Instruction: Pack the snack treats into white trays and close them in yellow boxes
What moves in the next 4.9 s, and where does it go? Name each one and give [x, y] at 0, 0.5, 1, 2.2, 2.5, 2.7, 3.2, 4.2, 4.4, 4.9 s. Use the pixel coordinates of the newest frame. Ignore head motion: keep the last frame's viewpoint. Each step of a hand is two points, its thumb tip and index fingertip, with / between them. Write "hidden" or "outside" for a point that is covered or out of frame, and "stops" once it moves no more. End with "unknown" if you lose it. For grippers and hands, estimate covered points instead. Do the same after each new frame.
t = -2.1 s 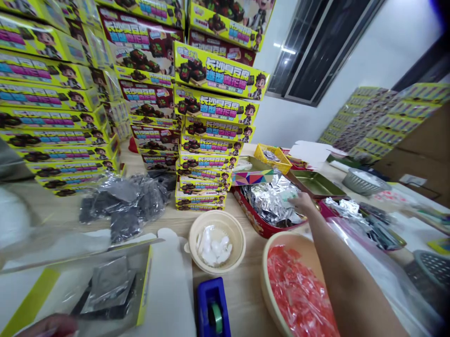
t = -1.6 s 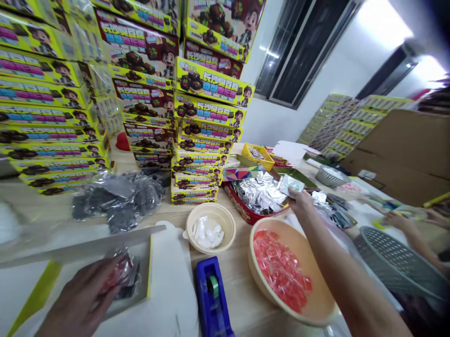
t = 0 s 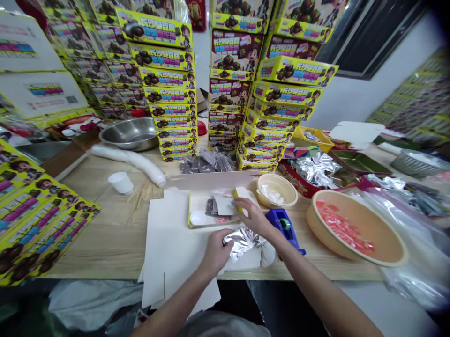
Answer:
yellow snack box: [214, 206] [215, 205] [218, 209] [206, 208] [206, 207] [207, 208] [206, 210] [208, 205] [208, 210] [220, 209]
left hand: [231, 242]/[238, 234] [187, 199]/[174, 187] [190, 192]/[194, 188] [189, 207]/[185, 200] [189, 207]/[185, 200] [188, 207]/[181, 193] [170, 195]/[173, 195] [197, 215]/[208, 203] [211, 210]/[223, 200] [226, 211]/[234, 201]
right hand: [240, 211]/[232, 204] [250, 188]/[253, 180] [243, 192]/[239, 190] [239, 189]/[241, 193] [236, 193]/[240, 195] [233, 202]/[234, 196] [229, 210]/[226, 200] [218, 217]/[221, 191] [256, 225]/[260, 199] [299, 246]/[296, 248]

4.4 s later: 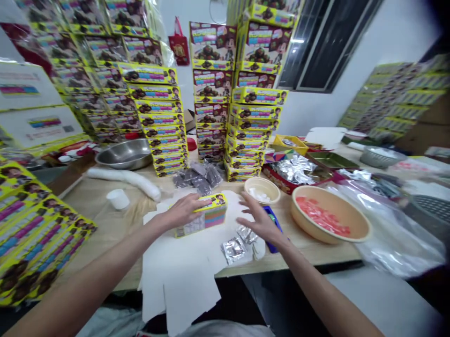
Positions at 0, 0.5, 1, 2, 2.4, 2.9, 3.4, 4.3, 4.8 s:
yellow snack box: [202, 214] [214, 213] [214, 212] [211, 207] [212, 209] [211, 214] [216, 217] [242, 131] [258, 75]
left hand: [203, 212]/[213, 202] [216, 212]/[223, 203] [216, 215]/[218, 206] [226, 206]/[219, 201] [224, 211]/[222, 195] [195, 214]/[197, 209] [195, 227]/[199, 216] unknown
right hand: [241, 219]/[243, 197] [283, 236]/[282, 239] unknown

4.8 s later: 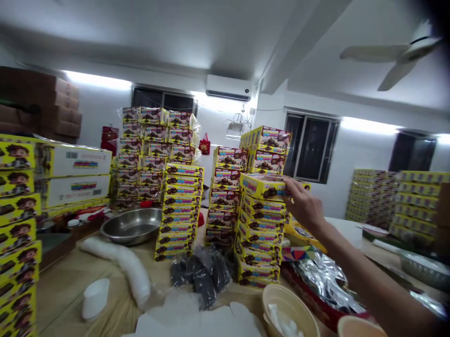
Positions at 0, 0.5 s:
right hand: [287, 196]/[284, 180] [268, 199]/[272, 185]

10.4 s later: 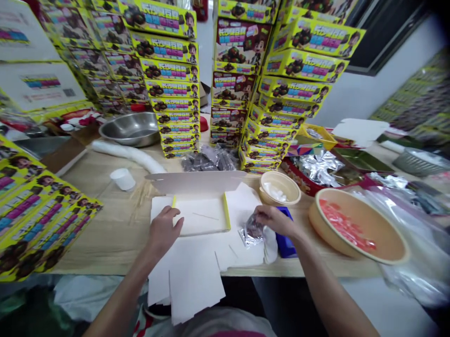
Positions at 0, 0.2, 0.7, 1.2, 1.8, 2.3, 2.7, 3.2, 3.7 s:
silver foil packet: [254, 228] [252, 233] [252, 230] [252, 230] [252, 230] [252, 230] [258, 227] [252, 230] [222, 207]
clear pack of dark snack pieces: hidden hidden hidden [233, 135] [209, 214] stops
small white plastic cup: [121, 177] [121, 177] [121, 177] [121, 177] [121, 177] [121, 179] [124, 176] [145, 208] [188, 224]
left hand: [181, 218]/[181, 216] [167, 213]/[168, 218] [179, 218]/[175, 223] [181, 215]/[175, 222] [178, 222]/[177, 220] [124, 173]/[109, 178] [129, 172]/[112, 176] [155, 212]/[145, 201] [191, 233]/[186, 221]
right hand: [258, 218]/[255, 220] [256, 230]/[254, 231] [226, 165]/[225, 161] [232, 133]/[231, 135] [212, 209]/[207, 213] [241, 215]/[236, 208] [257, 229]/[253, 218] [256, 226]/[255, 227] [227, 197]/[221, 200]

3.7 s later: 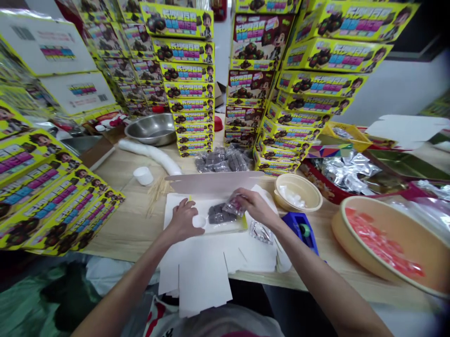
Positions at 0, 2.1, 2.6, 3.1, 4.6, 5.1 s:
silver foil packet: [233, 208] [218, 208] stops
white and green sachet: hidden hidden hidden [300, 192] [228, 215] [228, 215]
red sauce packet: hidden hidden hidden hidden [388, 221] [236, 205]

